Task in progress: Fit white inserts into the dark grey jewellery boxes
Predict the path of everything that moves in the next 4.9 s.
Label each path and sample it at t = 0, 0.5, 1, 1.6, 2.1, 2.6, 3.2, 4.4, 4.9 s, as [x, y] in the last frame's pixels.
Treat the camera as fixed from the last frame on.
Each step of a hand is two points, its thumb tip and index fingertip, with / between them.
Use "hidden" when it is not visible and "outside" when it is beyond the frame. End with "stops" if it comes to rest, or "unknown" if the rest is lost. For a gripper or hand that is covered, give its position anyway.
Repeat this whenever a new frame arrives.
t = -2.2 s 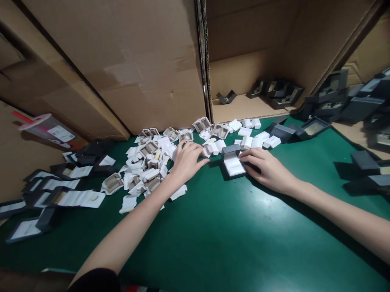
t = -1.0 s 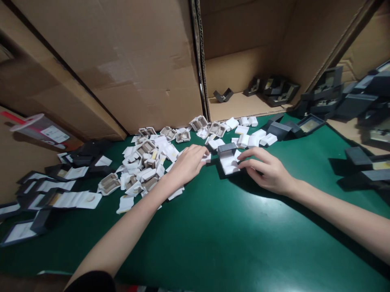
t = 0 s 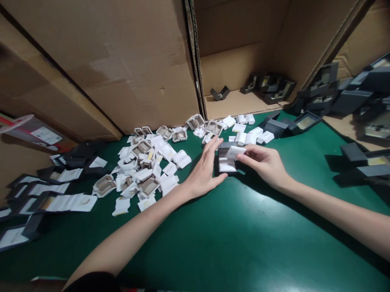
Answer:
dark grey jewellery box: [227, 160] [239, 169] [240, 172] [243, 174] [246, 176] [244, 177] [243, 180] [58, 165] [98, 147]
flat white lid insert: [235, 152] [233, 160] [234, 161] [236, 159] [239, 160] [237, 161] stops
left hand: [228, 174]/[226, 140] [238, 184]/[232, 148] [238, 187]/[232, 150] [242, 188]/[237, 164] [247, 192]/[235, 162] [247, 196]/[236, 167] [245, 196]/[235, 169] [62, 165]/[46, 163] [97, 145]/[91, 143]
right hand: [238, 157]/[238, 156] [241, 160]/[236, 158] [241, 158]/[237, 159] [242, 157]/[237, 155] [245, 159]/[241, 160] [242, 165]/[237, 163] [242, 167]/[237, 158] [238, 171]/[234, 173] [237, 176]/[232, 178]

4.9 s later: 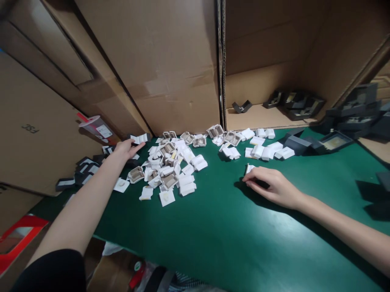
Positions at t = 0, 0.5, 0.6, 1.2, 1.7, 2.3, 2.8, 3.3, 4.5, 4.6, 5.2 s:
dark grey jewellery box: [138, 142] [143, 143] [147, 140] stops
dark grey jewellery box: [297, 143] [297, 143] [297, 143] [297, 143] [297, 141] [292, 131] [259, 157] [256, 163] [255, 162] [255, 162] [254, 168]
flat white lid insert: [250, 170] [250, 169] [249, 170] [254, 171] [254, 171] [254, 171] [239, 173] [236, 172] [249, 176] [256, 172] [252, 174]
pile of white inserts: [169, 165] [169, 165] [169, 165] [182, 171] [181, 169] stops
left hand: [136, 141]/[132, 138] [146, 144]/[138, 136] [154, 147]/[151, 141] [175, 152]/[173, 143] [226, 179]/[232, 170] [243, 184]/[253, 175] [242, 180]/[251, 172] [245, 178]/[242, 163] [245, 178]/[250, 175] [244, 177]/[248, 172] [252, 188]/[247, 159]
right hand: [249, 184]/[245, 184] [249, 184]/[244, 185] [249, 185]/[244, 185] [261, 165]/[257, 165] [300, 145]/[306, 142] [300, 141]/[303, 135] [259, 170]/[261, 166] [256, 182]/[254, 181] [257, 179]/[256, 180] [263, 173]/[262, 175] [262, 176]/[255, 175]

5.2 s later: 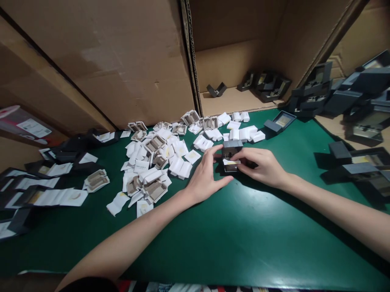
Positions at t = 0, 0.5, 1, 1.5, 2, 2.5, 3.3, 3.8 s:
left hand: [231, 177]/[224, 148] [232, 178]/[223, 145] [235, 182]/[227, 145] stops
right hand: [239, 163]/[233, 163] [242, 162]/[234, 163] [242, 161]/[240, 164] [242, 172]/[244, 175] [241, 171]/[241, 174] [238, 174]/[237, 175] [238, 167]/[234, 170] [238, 166]/[235, 168]

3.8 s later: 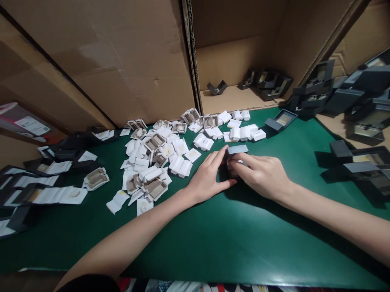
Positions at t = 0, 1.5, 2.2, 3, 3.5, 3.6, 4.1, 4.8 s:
dark grey jewellery box: [236, 159] [230, 158] [230, 158] [229, 157] [228, 156] [228, 156] [228, 157] [225, 156]
flat white lid insert: [230, 161] [230, 161] [229, 159] [229, 156] [227, 156] [227, 156] [227, 156] [223, 155]
left hand: [237, 182]/[231, 145] [235, 179]/[226, 148] [230, 178]/[225, 146] [227, 175]/[221, 142] [226, 175]/[219, 143] [226, 175]/[220, 143] [227, 175]/[220, 144] [224, 173]/[216, 144]
right hand: [238, 165]/[235, 167] [236, 169]/[234, 168] [231, 176]/[231, 170] [230, 176]/[227, 167] [231, 174]/[227, 166] [232, 171]/[230, 165] [232, 171]/[230, 165] [250, 147]/[242, 139]

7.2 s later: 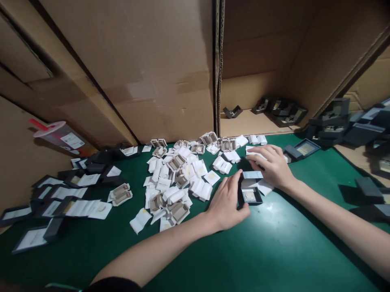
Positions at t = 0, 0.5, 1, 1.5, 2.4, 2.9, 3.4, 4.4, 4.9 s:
dark grey jewellery box: [251, 187] [250, 189] [247, 188] [240, 180] [239, 178] [239, 178] [241, 177] [248, 180] [249, 180]
flat white lid insert: hidden [249, 186] [247, 186] [239, 177] [238, 176] [237, 176] [240, 175] hidden hidden
white ridged cushion insert: [256, 154] [269, 163] [275, 160] [277, 158] [267, 173] [263, 171] [263, 179] [250, 189] [251, 189]
left hand: [247, 205]/[243, 171] [245, 203]/[242, 172] [243, 202]/[239, 172] [238, 194]/[229, 167] [237, 193]/[229, 166] [237, 192]/[228, 165] [236, 191]/[232, 165] [242, 196]/[240, 170] [241, 196]/[238, 172]
right hand: [254, 161]/[247, 159] [284, 170]/[275, 164] [274, 163]/[271, 157] [277, 165]/[276, 165] [270, 179]/[267, 170] [267, 178]/[264, 173] [268, 184]/[266, 175] [253, 195]/[243, 186] [257, 185]/[249, 184]

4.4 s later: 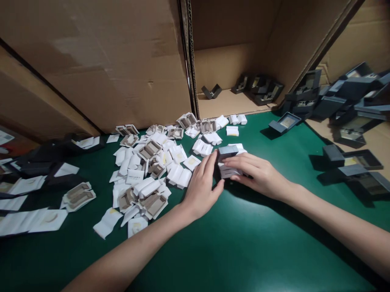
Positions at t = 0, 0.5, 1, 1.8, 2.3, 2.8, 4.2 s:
left hand: [222, 179]/[219, 151] [221, 180]/[217, 155] [220, 179]/[224, 166] [216, 174]/[218, 158] [223, 175]/[227, 166] [217, 168]/[222, 166] [229, 178]/[225, 177]
right hand: [233, 176]/[222, 168] [237, 165]/[229, 165] [234, 169]/[225, 165] [245, 166]/[229, 165] [237, 166]/[231, 161] [238, 167]/[231, 166] [233, 168]/[230, 167]

